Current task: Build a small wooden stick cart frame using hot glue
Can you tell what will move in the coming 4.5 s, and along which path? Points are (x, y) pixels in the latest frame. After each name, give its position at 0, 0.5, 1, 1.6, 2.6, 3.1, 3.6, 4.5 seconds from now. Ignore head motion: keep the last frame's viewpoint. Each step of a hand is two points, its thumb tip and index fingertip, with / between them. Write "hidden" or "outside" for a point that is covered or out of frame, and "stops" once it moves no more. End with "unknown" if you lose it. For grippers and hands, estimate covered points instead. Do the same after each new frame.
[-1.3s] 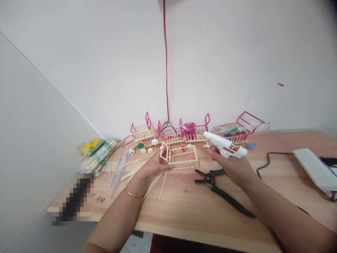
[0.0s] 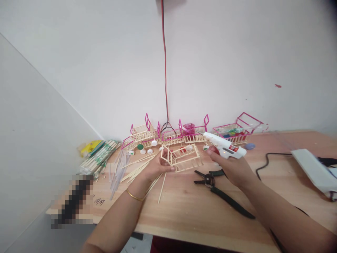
unpainted wooden stick cart frame: (182, 157) (183, 158) (182, 156) (183, 160) (172, 161) stops
white hot glue gun: (224, 146) (213, 152) (211, 153) (210, 153) (190, 162) (176, 168) (203, 152) (205, 152)
left hand: (175, 171)/(173, 153) (180, 170)/(174, 153) (183, 169)/(173, 156) (175, 168)/(172, 159) (190, 189)/(188, 174) (184, 180)/(187, 175) (161, 154)/(162, 155) unknown
right hand: (208, 151)/(210, 152) (200, 157)/(201, 158) (199, 158)/(202, 160) (198, 162)/(201, 162) (186, 172)/(187, 169) (179, 178)/(171, 162) (197, 158)/(198, 153) (198, 160)/(202, 156)

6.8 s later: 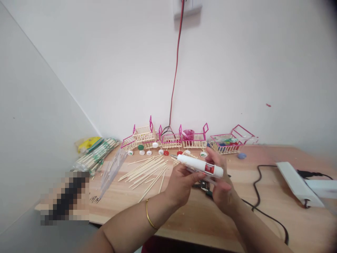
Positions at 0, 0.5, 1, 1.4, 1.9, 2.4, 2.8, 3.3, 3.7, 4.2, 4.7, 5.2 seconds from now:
unpainted wooden stick cart frame: (178, 162) (178, 162) (178, 162) (178, 162) (178, 162) (178, 162) (178, 162) (178, 162) (184, 165) (186, 166) (188, 164) (191, 168)
white hot glue gun: (200, 167) (191, 159) (192, 158) (191, 158) (192, 161) (194, 162) (212, 160) (217, 144) (217, 156) (213, 157) stops
long translucent glue stick: (217, 173) (237, 171) (239, 176) (244, 174) (242, 175) (242, 178) (263, 183) (261, 160) (255, 184) (255, 179) (253, 185) (251, 185)
left hand: (206, 175)/(204, 166) (195, 163)/(193, 156) (196, 163)/(193, 155) (200, 169)/(194, 157) (202, 172)/(193, 160) (201, 174)/(194, 160) (205, 179)/(200, 164) (169, 152)/(169, 157) (178, 171)/(178, 161) (183, 168)/(181, 166) (183, 168)/(183, 165) (186, 172)/(184, 171)
right hand: (227, 187)/(208, 149) (302, 185)/(236, 170) (294, 195)/(231, 172) (227, 170)/(228, 169) (224, 168)/(224, 169) (206, 178)/(210, 156) (203, 170)/(199, 167) (208, 154)/(207, 149) (205, 162)/(204, 158) (201, 163)/(203, 163) (198, 167)/(203, 168) (198, 166)/(203, 165)

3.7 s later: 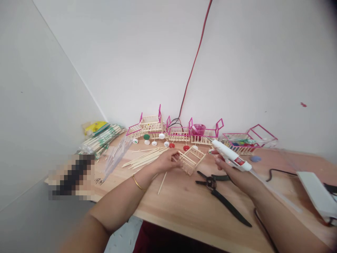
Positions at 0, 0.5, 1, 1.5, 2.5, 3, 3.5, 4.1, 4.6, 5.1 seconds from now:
unpainted wooden stick cart frame: (192, 160) (195, 163) (197, 160) (199, 165) (197, 161) (198, 166) (197, 166) (194, 167) (190, 161) (186, 160)
white hot glue gun: (231, 156) (227, 156) (225, 158) (227, 158) (229, 157) (227, 158) (226, 158) (222, 160) (226, 158) (223, 163)
long translucent glue stick: (275, 192) (280, 188) (275, 194) (273, 193) (276, 192) (273, 192) (272, 191) (268, 192) (272, 189) (264, 197)
left hand: (184, 166)/(185, 156) (191, 164)/(188, 161) (192, 163)/(191, 160) (194, 168)/(191, 166) (191, 163)/(189, 160) (192, 166)/(191, 164) (190, 161)/(188, 159) (188, 158)/(185, 159) (182, 161)/(186, 156) (183, 154)/(182, 156)
right hand: (216, 160)/(215, 156) (212, 161)/(214, 161) (208, 165)/(214, 166) (209, 164)/(214, 163) (212, 163)/(217, 162) (210, 163)/(214, 163) (209, 164)/(214, 164) (207, 166)/(212, 166) (210, 166)/(214, 164) (205, 168)/(209, 168)

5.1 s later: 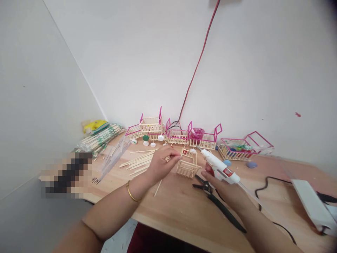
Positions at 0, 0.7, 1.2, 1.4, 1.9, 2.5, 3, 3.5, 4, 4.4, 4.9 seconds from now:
white hot glue gun: (220, 167) (207, 176) (207, 179) (209, 178) (220, 169) (221, 167) (222, 167) (224, 165) (230, 162) (228, 162) (226, 163)
long translucent glue stick: (259, 202) (245, 220) (240, 226) (248, 222) (273, 209) (265, 210) (267, 210) (272, 199) (278, 193) (275, 191) (274, 191)
left hand: (181, 157)/(180, 158) (191, 167)/(192, 165) (190, 167)/(192, 169) (184, 161)/(186, 162) (183, 158)/(182, 152) (185, 159)/(183, 161) (181, 154)/(183, 156) (173, 151)/(172, 165) (175, 153)/(173, 156) (174, 154)/(174, 165) (183, 161)/(186, 160)
right hand: (202, 171)/(207, 171) (195, 177)/(200, 177) (194, 179)/(200, 181) (195, 179)/(202, 182) (202, 172)/(207, 175) (204, 170)/(208, 165) (205, 168)/(208, 164) (208, 167)/(210, 169) (214, 165)/(217, 168) (212, 166)/(216, 169) (210, 167)/(214, 171)

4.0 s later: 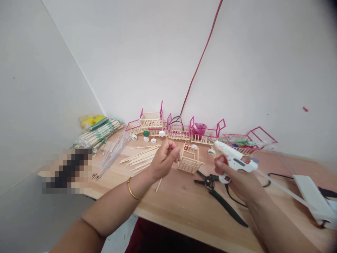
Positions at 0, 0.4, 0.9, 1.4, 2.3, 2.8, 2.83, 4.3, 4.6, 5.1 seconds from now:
unpainted wooden stick cart frame: (190, 160) (190, 160) (190, 160) (190, 160) (190, 160) (191, 159) (191, 159) (206, 160) stops
white hot glue gun: (235, 158) (232, 158) (230, 159) (227, 161) (224, 159) (213, 160) (212, 160) (235, 155) stops
long translucent glue stick: (285, 190) (282, 188) (280, 187) (279, 193) (264, 199) (247, 195) (247, 195) (278, 190) stops
left hand: (178, 149)/(175, 152) (176, 150)/(177, 162) (186, 157)/(189, 156) (186, 157)/(190, 156) (179, 146)/(180, 146) (178, 145)/(170, 153) (178, 145)/(170, 154) (188, 164)/(176, 168) (188, 157)/(180, 170) (184, 167)/(188, 159)
right hand: (218, 161)/(221, 164) (216, 162)/(219, 165) (214, 163)/(217, 167) (210, 166)/(211, 165) (205, 167)/(207, 158) (199, 167)/(201, 163) (199, 166)/(201, 163) (215, 159)/(221, 158) stops

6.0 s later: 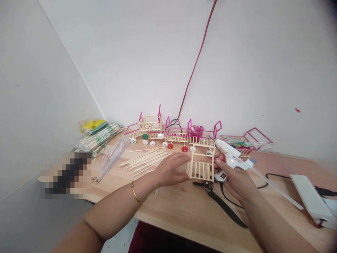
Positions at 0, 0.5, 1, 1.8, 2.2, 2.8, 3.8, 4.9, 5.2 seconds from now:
unpainted wooden stick cart frame: (201, 164) (197, 159) (202, 167) (202, 169) (202, 170) (201, 171) (197, 173) (209, 164) (209, 164)
white hot glue gun: (233, 156) (233, 157) (242, 156) (236, 159) (234, 159) (231, 160) (227, 163) (241, 158) (239, 157)
long translucent glue stick: (277, 188) (276, 195) (284, 199) (282, 199) (279, 198) (277, 198) (273, 201) (282, 202) (279, 199)
left hand: (191, 178)/(194, 160) (191, 171)/(191, 158) (191, 179)/(195, 163) (190, 179)/(195, 164) (191, 179)/(198, 165) (190, 168)/(191, 166) (189, 166)/(186, 166) (185, 165)/(184, 166) (189, 185)/(190, 176)
right hand: (216, 160)/(219, 160) (214, 160)/(217, 160) (221, 157)/(225, 158) (215, 161)/(219, 162) (213, 163)/(217, 163) (210, 164)/(216, 164) (207, 166)/(212, 166) (218, 158)/(223, 159) (217, 158)/(221, 159)

